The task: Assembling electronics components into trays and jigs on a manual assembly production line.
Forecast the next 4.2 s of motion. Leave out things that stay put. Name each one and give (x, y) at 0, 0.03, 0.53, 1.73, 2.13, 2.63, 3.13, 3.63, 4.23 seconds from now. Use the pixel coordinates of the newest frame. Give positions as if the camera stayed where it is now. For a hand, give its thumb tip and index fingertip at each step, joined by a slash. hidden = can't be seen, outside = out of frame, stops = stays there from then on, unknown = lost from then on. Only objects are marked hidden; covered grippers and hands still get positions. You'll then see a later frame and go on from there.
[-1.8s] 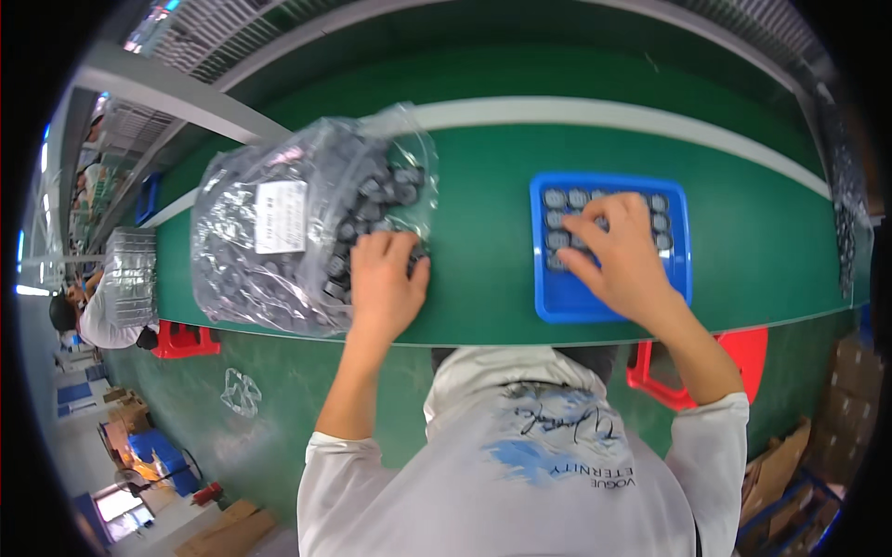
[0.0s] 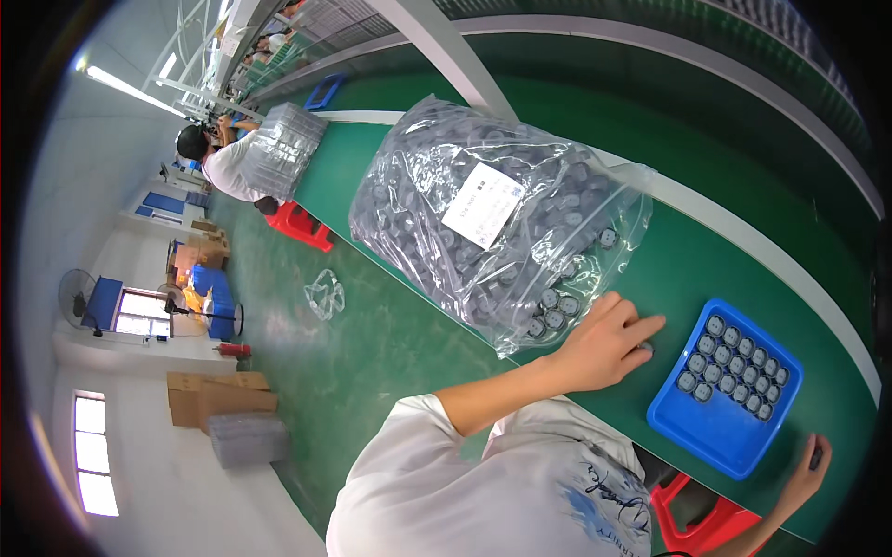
small grey oval component: (643, 345) (642, 342) (635, 326) (634, 319) (632, 323) (613, 315) (617, 317) (713, 406) (715, 395)
small grey oval component: hidden hidden (813, 426) (804, 438) (800, 440) (793, 439) (797, 439) (789, 451) (725, 413)
left hand: (646, 354)/(654, 332) (647, 349)/(652, 326) (629, 350)/(650, 334) (629, 334)/(635, 320) (622, 335)/(629, 326) (600, 325)/(613, 319) (605, 325)/(615, 318) (698, 412)/(696, 415) (703, 403)/(708, 403)
right hand: (817, 442)/(818, 436) (814, 437)/(815, 435) (813, 428)/(822, 420) (809, 440)/(813, 435) (797, 452)/(805, 440) (787, 451)/(797, 441) (793, 440)/(799, 443) (785, 454)/(790, 460) (723, 426)/(729, 424)

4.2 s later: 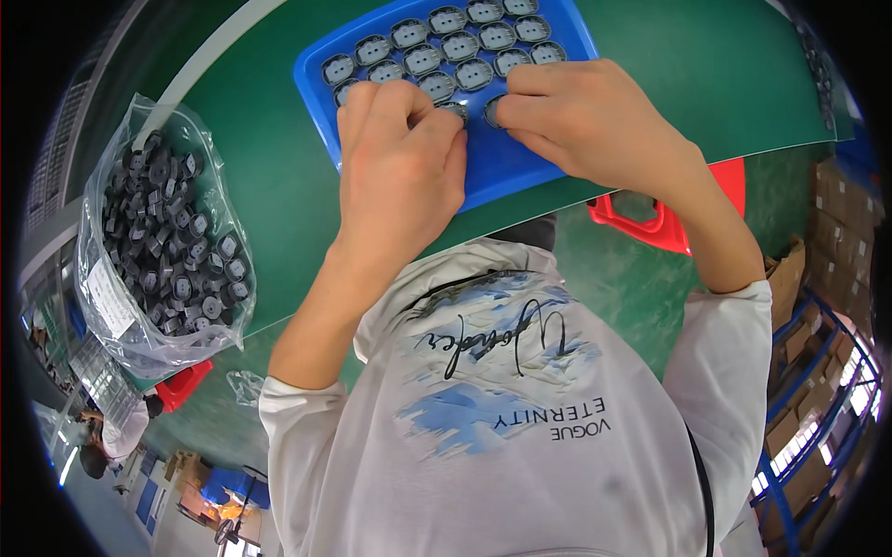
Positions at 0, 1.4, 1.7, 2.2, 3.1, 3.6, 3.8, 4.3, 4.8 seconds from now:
small grey oval component: hidden (317, 198) (280, 202) (387, 150) (519, 91) stops
small grey oval component: hidden (674, 97) (649, 64) (638, 64) (552, 85) stops
left hand: (453, 136)/(454, 130) (313, 204)/(306, 182) (285, 207)/(270, 191) (380, 185)/(386, 162) (505, 111)/(517, 99) (452, 124)/(459, 75) (447, 138)/(450, 57) (470, 124)/(484, 43) (193, 205)/(171, 194)
right hand: (518, 125)/(519, 116) (664, 118)/(638, 61) (648, 64)/(633, 51) (650, 77)/(648, 50) (582, 99)/(585, 94) (613, 75)/(606, 51) (642, 61)/(631, 35) (659, 95)/(667, 68) (682, 103)/(682, 78)

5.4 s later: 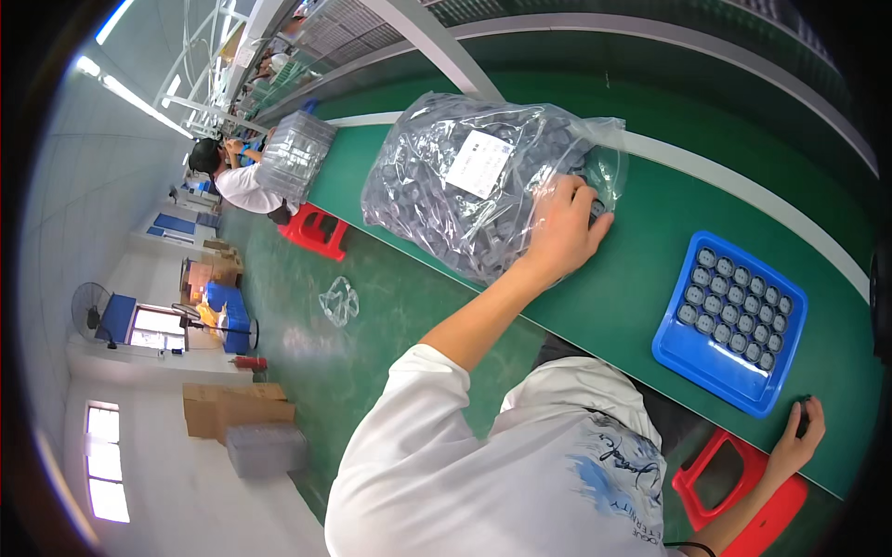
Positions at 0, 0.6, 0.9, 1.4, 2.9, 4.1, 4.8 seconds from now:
small grey oval component: (596, 209) (644, 283) (629, 276) (670, 329) (682, 330) stops
small grey oval component: (804, 404) (799, 401) (796, 399) (806, 393) (708, 352) (702, 342) (702, 342)
left hand: (606, 219)/(596, 197) (625, 297)/(635, 283) (609, 283)/(617, 273) (645, 329)/(657, 325) (668, 340)/(675, 332) (594, 187)/(588, 173) (709, 317)/(719, 284)
right hand: (804, 408)/(813, 402) (796, 423)/(805, 409) (789, 411)/(800, 405) (799, 396)/(803, 403) (711, 368)/(718, 356) (719, 399)/(724, 384) (721, 331)/(694, 301)

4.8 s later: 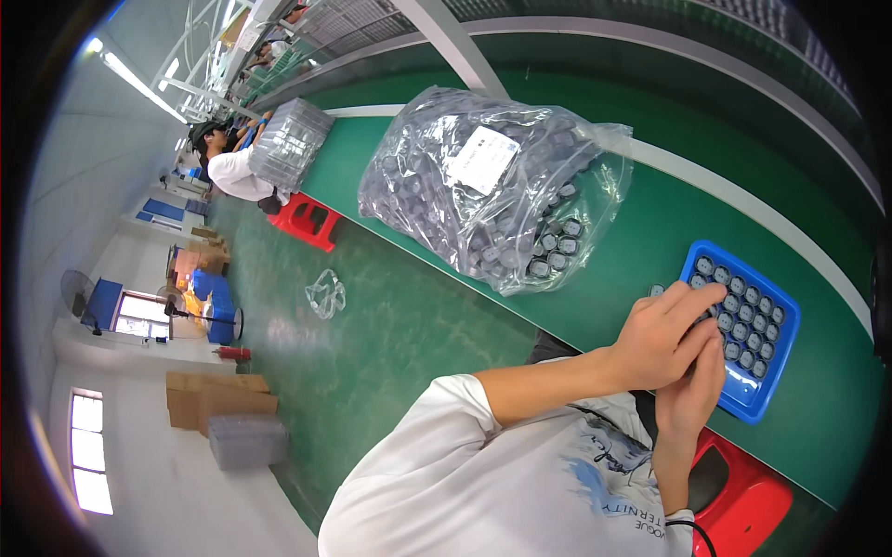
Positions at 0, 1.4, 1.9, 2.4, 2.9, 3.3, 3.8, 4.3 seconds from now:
small grey oval component: hidden (626, 294) (617, 284) (706, 359) stops
small grey oval component: hidden (789, 392) (788, 378) (786, 399) (783, 402) (783, 399) (722, 370) (722, 367)
left hand: (706, 328)/(718, 296) (617, 305)/(622, 291) (601, 292)/(612, 284) (691, 368)/(702, 362) (688, 360)/(700, 356) (623, 274)/(634, 258) (614, 291)/(635, 263) (626, 300)/(651, 275)
right hand: (716, 341)/(691, 312) (785, 401)/(797, 384) (779, 387)/(787, 383) (779, 412)/(791, 387) (776, 416)/(790, 397) (775, 416)/(781, 409) (719, 384)/(725, 383) (732, 384)/(734, 375)

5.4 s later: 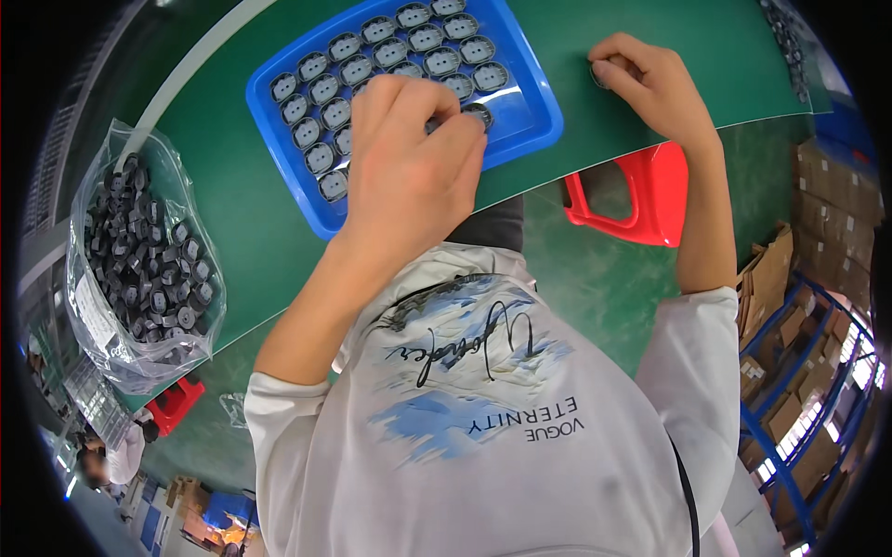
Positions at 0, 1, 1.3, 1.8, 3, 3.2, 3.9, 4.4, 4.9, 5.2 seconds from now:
blue plastic tray: (404, 104) (404, 104) (404, 104) (404, 104) (404, 104) (407, 100) (417, 97) (331, 9) outside (201, 6)
small grey oval component: (405, 111) (405, 111) (405, 111) (405, 111) (405, 111) (405, 111) (411, 122) (309, 36) (190, 13) (188, 23)
small grey oval component: (439, 95) (439, 95) (439, 95) (439, 95) (439, 95) (439, 95) (444, 108) (340, 24) outside (204, 7)
small grey oval component: (456, 88) (456, 88) (456, 88) (456, 88) (456, 88) (456, 88) (481, 96) (390, 3) outside outside
small grey oval component: (489, 77) (489, 77) (489, 77) (489, 77) (489, 77) (489, 77) (523, 86) outside outside outside
small grey oval component: (333, 185) (333, 185) (333, 185) (333, 185) (333, 185) (333, 185) (352, 183) (283, 73) (161, 58) (164, 66)
small grey oval component: (368, 164) (368, 164) (368, 164) (368, 164) (368, 164) (368, 164) (387, 166) (318, 53) (177, 42) (178, 51)
small grey oval component: (402, 147) (402, 147) (402, 147) (402, 147) (402, 147) (402, 147) (426, 148) (360, 36) (196, 25) (194, 35)
small grey oval component: (437, 131) (437, 131) (437, 131) (437, 131) (437, 131) (437, 131) (460, 134) (396, 24) (214, 9) (212, 17)
small grey oval component: (475, 117) (473, 117) (473, 117) (473, 117) (473, 117) (473, 117) (495, 123) (332, 22) outside (229, 2)
small grey oval component: (601, 74) (523, 97) (506, 107) (503, 106) (506, 108) (506, 108) (526, 115) (438, 16) outside outside
left hand: (468, 140)/(467, 137) (393, 95)/(388, 29) (405, 96)/(391, 8) (395, 107)/(377, 18) (328, 191)/(267, 99) (322, 197)/(245, 137) (282, 157)/(286, 119) (191, 51)/(221, 28) (110, 51)/(139, 39) (119, 57)/(136, 57)
right hand: (611, 67)/(603, 54) (552, 98)/(548, 83) (532, 118)/(524, 108) (518, 118)/(520, 114) (532, 136)/(557, 94) (541, 117)/(556, 82) (567, 75)/(560, 35) outside outside outside

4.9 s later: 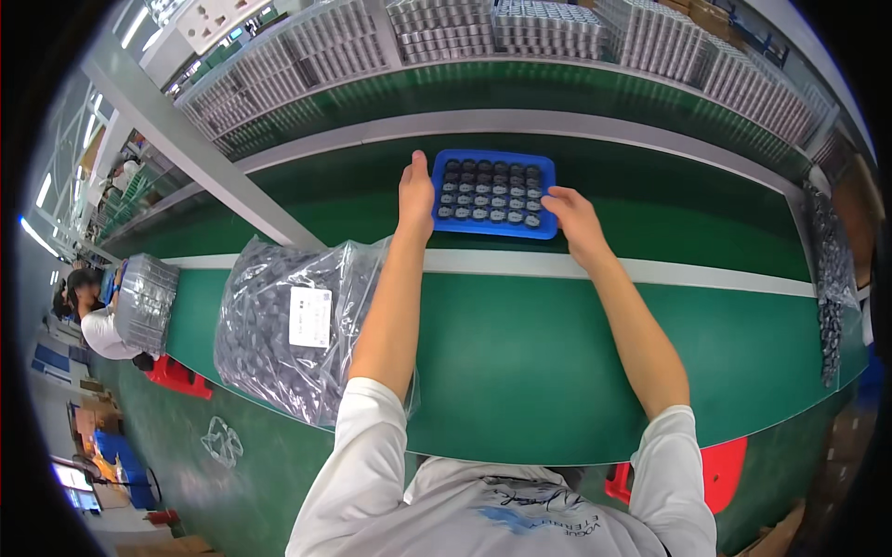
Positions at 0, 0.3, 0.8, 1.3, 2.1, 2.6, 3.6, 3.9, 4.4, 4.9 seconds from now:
blue plastic tray: (492, 194) (484, 197) (472, 192) (464, 194) (445, 192) (433, 191) (403, 195) stops
small grey oval component: (481, 201) (472, 203) (460, 199) (450, 201) (434, 201) (422, 200) (392, 201) stops
small grey oval component: (498, 202) (488, 203) (476, 199) (466, 200) (449, 200) (437, 200) (406, 200) stops
small grey oval component: (516, 203) (506, 204) (492, 199) (483, 200) (465, 200) (453, 199) (422, 199) stops
small grey oval component: (532, 206) (523, 204) (509, 199) (499, 200) (481, 200) (469, 199) (436, 198) stops
small grey oval component: (445, 212) (439, 216) (427, 212) (415, 214) (400, 214) (389, 215) (363, 215) stops
small grey oval component: (461, 213) (454, 217) (442, 211) (430, 213) (415, 214) (403, 215) (376, 214) stops
small grey oval component: (479, 214) (470, 217) (458, 211) (446, 213) (430, 213) (418, 213) (390, 212) stops
small grey oval component: (496, 216) (488, 217) (475, 211) (462, 212) (446, 212) (434, 212) (404, 212) stops
small grey oval component: (514, 217) (505, 217) (491, 211) (478, 212) (463, 212) (451, 212) (419, 210) stops
small grey oval component: (532, 220) (522, 218) (508, 212) (496, 212) (478, 211) (467, 210) (434, 210) stops
left hand: (416, 154)/(429, 164) (415, 163)/(415, 173) (535, 250)/(533, 244) (509, 230)/(494, 221) (507, 227)/(485, 221) (501, 226)/(477, 219) (560, 285)/(556, 284) (568, 286)/(561, 286) (573, 287)/(565, 289) (566, 289)/(561, 287)
right hand: (546, 199)/(549, 189) (535, 200)/(538, 190) (527, 512)/(510, 508) (555, 521)/(550, 520) (555, 521)/(549, 510) (552, 521)/(548, 512) (548, 522)/(542, 514) (546, 512)/(542, 502) (551, 503)/(539, 497) (545, 501)/(533, 500)

